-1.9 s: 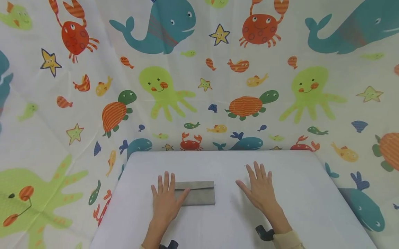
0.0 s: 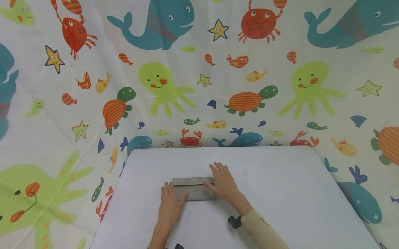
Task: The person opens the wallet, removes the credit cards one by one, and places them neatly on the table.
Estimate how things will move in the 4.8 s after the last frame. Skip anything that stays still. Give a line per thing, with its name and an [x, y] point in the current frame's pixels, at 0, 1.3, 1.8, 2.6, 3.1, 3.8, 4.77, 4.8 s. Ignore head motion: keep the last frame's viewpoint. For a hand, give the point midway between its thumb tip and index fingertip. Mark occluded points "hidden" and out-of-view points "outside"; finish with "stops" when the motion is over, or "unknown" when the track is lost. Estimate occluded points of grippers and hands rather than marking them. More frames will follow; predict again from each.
right hand: [204, 174] [192, 183] [192, 184] [193, 182] [193, 182] [192, 178] [200, 174] [201, 174]

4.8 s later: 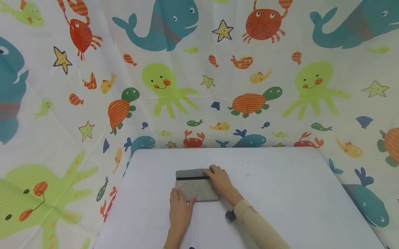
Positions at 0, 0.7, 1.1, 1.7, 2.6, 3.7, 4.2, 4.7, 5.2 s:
gray folding wallet: [196, 187] [197, 186] [197, 186] [197, 185] [197, 186] [197, 190] [197, 195] stops
left hand: [182, 195] [182, 195] [183, 195] [180, 184] [172, 182] [173, 206] [176, 217] [177, 222] [180, 222]

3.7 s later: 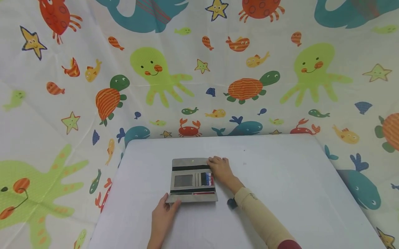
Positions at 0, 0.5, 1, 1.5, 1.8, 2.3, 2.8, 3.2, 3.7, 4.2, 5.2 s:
gray folding wallet: [193, 181] [193, 185] [194, 186] stops
left hand: [169, 197] [172, 207] [173, 212] [176, 212] stops
right hand: [206, 164] [205, 165] [206, 165] [204, 166] [204, 165] [204, 168] [203, 179] [202, 192] [202, 199] stops

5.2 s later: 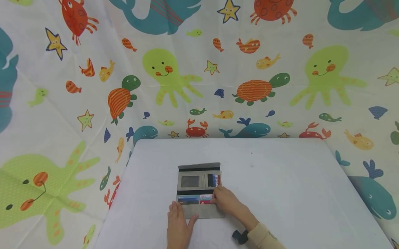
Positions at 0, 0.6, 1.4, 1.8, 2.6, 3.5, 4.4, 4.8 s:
red VIP card: [209, 202] [210, 200] [210, 199] [210, 199] [211, 198] [211, 194] [220, 182] [231, 175]
right hand: [209, 203] [209, 199] [212, 200] [214, 201] [215, 196] [214, 194] [225, 182] [235, 177]

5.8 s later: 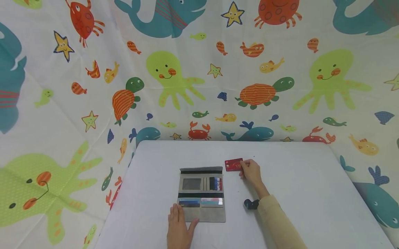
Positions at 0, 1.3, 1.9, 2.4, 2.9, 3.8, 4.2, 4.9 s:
red VIP card: [234, 165] [232, 156] stops
right hand: [239, 163] [237, 158] [237, 157] [237, 157] [235, 161] [224, 180] [219, 191] [217, 200]

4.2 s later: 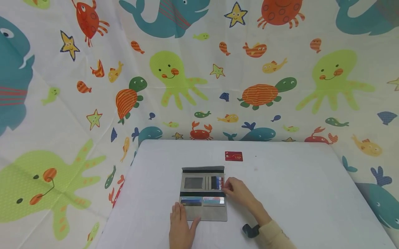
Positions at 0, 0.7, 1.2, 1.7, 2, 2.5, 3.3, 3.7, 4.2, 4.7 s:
right hand: [221, 191] [218, 200] [218, 202] [217, 203] [216, 204] [216, 205] [217, 202] [216, 202] [216, 201] [216, 199]

